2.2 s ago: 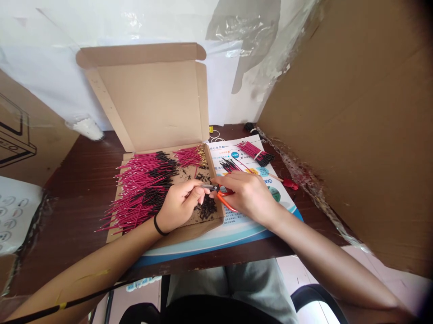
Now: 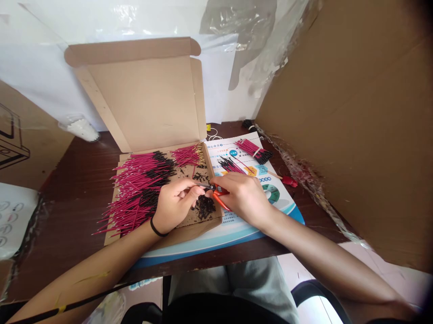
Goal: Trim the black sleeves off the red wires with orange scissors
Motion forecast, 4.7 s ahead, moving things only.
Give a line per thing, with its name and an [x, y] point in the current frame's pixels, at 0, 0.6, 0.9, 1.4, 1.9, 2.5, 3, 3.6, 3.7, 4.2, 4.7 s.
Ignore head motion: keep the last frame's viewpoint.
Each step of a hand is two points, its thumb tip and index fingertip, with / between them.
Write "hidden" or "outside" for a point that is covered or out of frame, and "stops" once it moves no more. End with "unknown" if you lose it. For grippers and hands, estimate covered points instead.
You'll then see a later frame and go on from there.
red wire with black sleeve: [199, 186] [198, 184] [198, 185] [200, 186] [199, 186] [201, 185] [201, 187] [204, 197] [207, 198] hidden hidden
left hand: [202, 186]/[203, 191] [202, 183]/[201, 186] [202, 185]/[203, 188] [204, 186]/[205, 189] [201, 185]/[203, 192] [202, 185]/[206, 189] [204, 187]/[206, 193] [198, 183]/[199, 183] [199, 184]/[198, 182] [169, 167]/[183, 178] [191, 177]/[197, 181]
right hand: [211, 190]/[212, 185] [210, 189]/[208, 179] [211, 189]/[208, 181] [212, 189]/[213, 185] [212, 190]/[210, 182] [213, 188]/[212, 182] [213, 189]/[214, 190] [207, 193]/[203, 176] [205, 199]/[199, 180] [209, 192]/[202, 177] [207, 194]/[199, 177]

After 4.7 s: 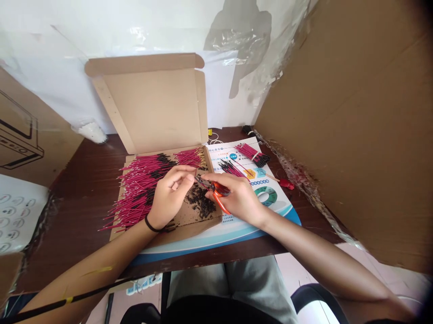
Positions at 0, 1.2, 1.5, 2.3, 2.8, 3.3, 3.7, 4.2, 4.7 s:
left hand: [193, 177]/[198, 181] [200, 184]/[203, 184] [200, 184]/[202, 185] [200, 184]/[201, 184] [200, 184]/[202, 184] [199, 184]/[202, 185] [200, 185]/[201, 188] [201, 184]/[205, 189] [200, 184]/[204, 191]
right hand: [208, 193]/[201, 177] [212, 187]/[208, 178] [212, 188]/[208, 180] [212, 186]/[210, 179] [213, 189]/[210, 181] [212, 187]/[210, 178] [213, 189]/[210, 182] stops

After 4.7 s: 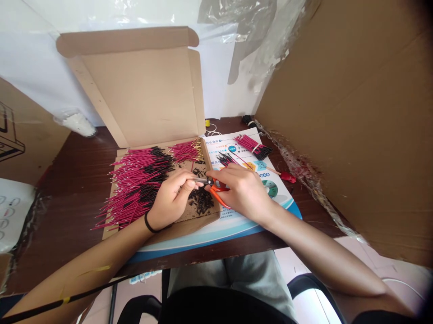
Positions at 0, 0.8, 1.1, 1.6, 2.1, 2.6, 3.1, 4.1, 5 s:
orange-handled scissors: [213, 186] [214, 188] [215, 185] [215, 183] [213, 183] [221, 177] [219, 177] [212, 187] [212, 186]
left hand: [196, 179]/[200, 187] [198, 182]/[202, 190] [196, 180]/[202, 186] [185, 175]/[191, 179] [192, 180]/[192, 186] [195, 178]/[186, 190] [196, 182]/[195, 168] [199, 180]/[196, 182] [201, 183]/[197, 187]
right hand: [210, 183]/[207, 176] [211, 185]/[210, 181] [211, 182]/[208, 176] [214, 180]/[211, 173] [216, 177]/[210, 171] [226, 170]/[219, 165] [223, 172]/[216, 166] [211, 182]/[206, 174] [212, 182]/[208, 177]

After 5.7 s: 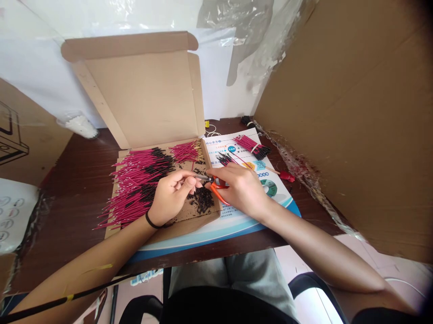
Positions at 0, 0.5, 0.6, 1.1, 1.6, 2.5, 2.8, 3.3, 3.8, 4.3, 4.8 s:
left hand: [198, 176]/[197, 180] [191, 174]/[198, 179] [195, 175]/[198, 178] [198, 178]/[197, 180] [201, 180]/[200, 184] [197, 177]/[200, 187] [198, 179]/[201, 189] [193, 178]/[201, 182] [199, 180]/[196, 182] [200, 181]/[198, 183] [198, 177]/[196, 180]

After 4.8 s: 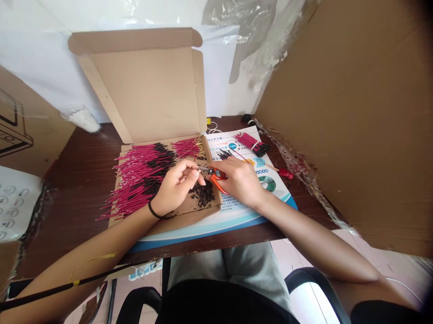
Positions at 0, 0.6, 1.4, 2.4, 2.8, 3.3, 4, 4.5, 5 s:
orange-handled scissors: [214, 176] [209, 158] [213, 172] [210, 176] stops
red wire with black sleeve: [199, 169] [188, 162] [193, 165] [195, 169] stops
left hand: [201, 171]/[199, 173] [190, 161]/[195, 164] [194, 166]/[198, 166] [198, 171]/[195, 169] [201, 173]/[197, 171] [198, 171]/[196, 170] stops
right hand: [212, 174]/[207, 166] [208, 161]/[201, 144] [205, 174]/[206, 163] [204, 178]/[200, 164] [209, 175]/[204, 169] [207, 174]/[202, 163] [209, 175]/[207, 169] [208, 175]/[202, 163] [207, 174]/[200, 161]

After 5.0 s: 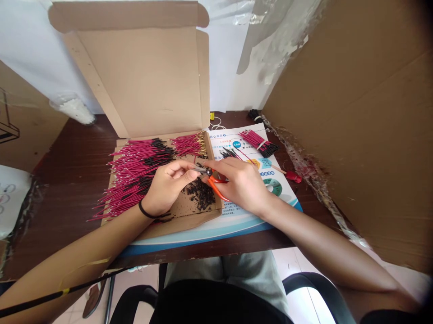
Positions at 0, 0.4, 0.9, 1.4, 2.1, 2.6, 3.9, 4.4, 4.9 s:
left hand: [197, 173]/[196, 170] [197, 173]/[196, 171] [198, 173]/[198, 171] [200, 172]/[199, 172] [201, 169]/[201, 173] [202, 171]/[201, 177] [197, 171]/[200, 176] [197, 166]/[199, 172] [199, 167]/[199, 172]
right hand: [208, 176]/[200, 161] [209, 176]/[201, 163] [210, 173]/[206, 162] [211, 176]/[204, 163] [210, 175]/[206, 163] [209, 177]/[207, 172] [209, 178]/[205, 171] [210, 173]/[206, 162] [207, 176]/[204, 165]

